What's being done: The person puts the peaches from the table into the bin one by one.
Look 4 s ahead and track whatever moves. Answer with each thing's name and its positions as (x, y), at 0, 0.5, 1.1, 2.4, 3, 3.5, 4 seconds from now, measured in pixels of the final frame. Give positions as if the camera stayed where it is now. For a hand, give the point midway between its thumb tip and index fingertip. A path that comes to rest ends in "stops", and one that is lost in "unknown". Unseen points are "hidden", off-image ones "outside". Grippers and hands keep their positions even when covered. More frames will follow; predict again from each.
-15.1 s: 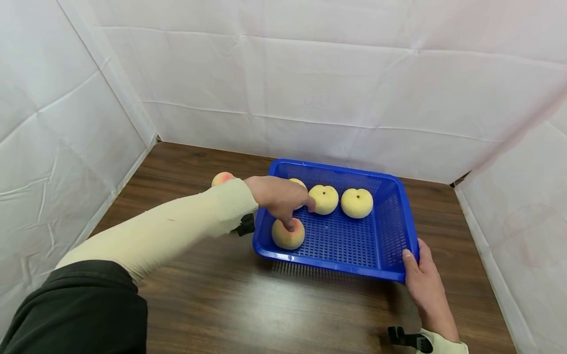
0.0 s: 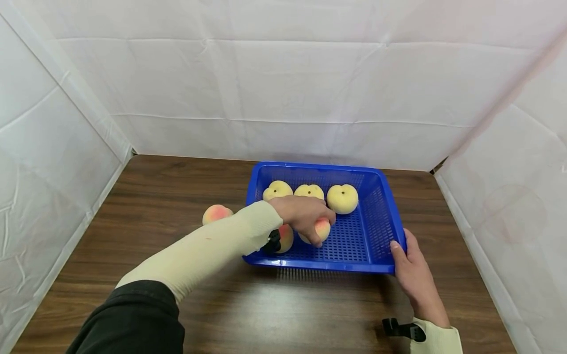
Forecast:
yellow peach with pink blush: (316, 229) (315, 233) (313, 237) (313, 240) stops

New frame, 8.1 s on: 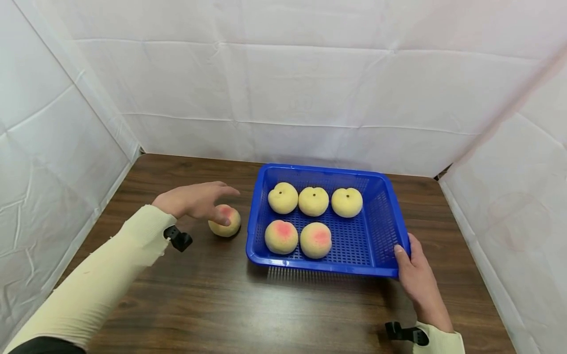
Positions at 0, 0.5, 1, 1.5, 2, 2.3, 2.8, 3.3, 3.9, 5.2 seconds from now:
yellow peach with pink blush: (225, 221) (225, 221) (227, 222) (227, 222) (227, 222) (226, 221) (225, 217) (223, 212) (224, 208) (256, 202)
left hand: (240, 206) (240, 215) (241, 221) (241, 221) (240, 222) (240, 221) (237, 217) (234, 213) (236, 210) (265, 206)

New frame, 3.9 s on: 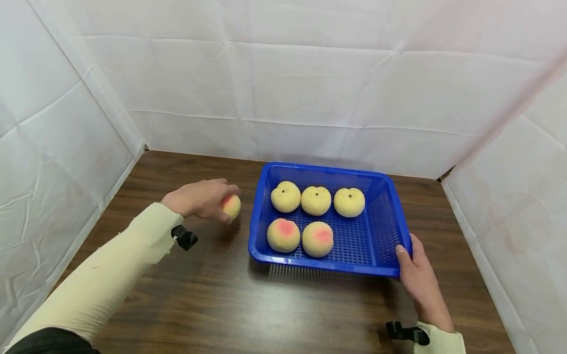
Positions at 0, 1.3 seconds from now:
yellow peach with pink blush: (228, 206) (259, 200)
left hand: (239, 208) (268, 204)

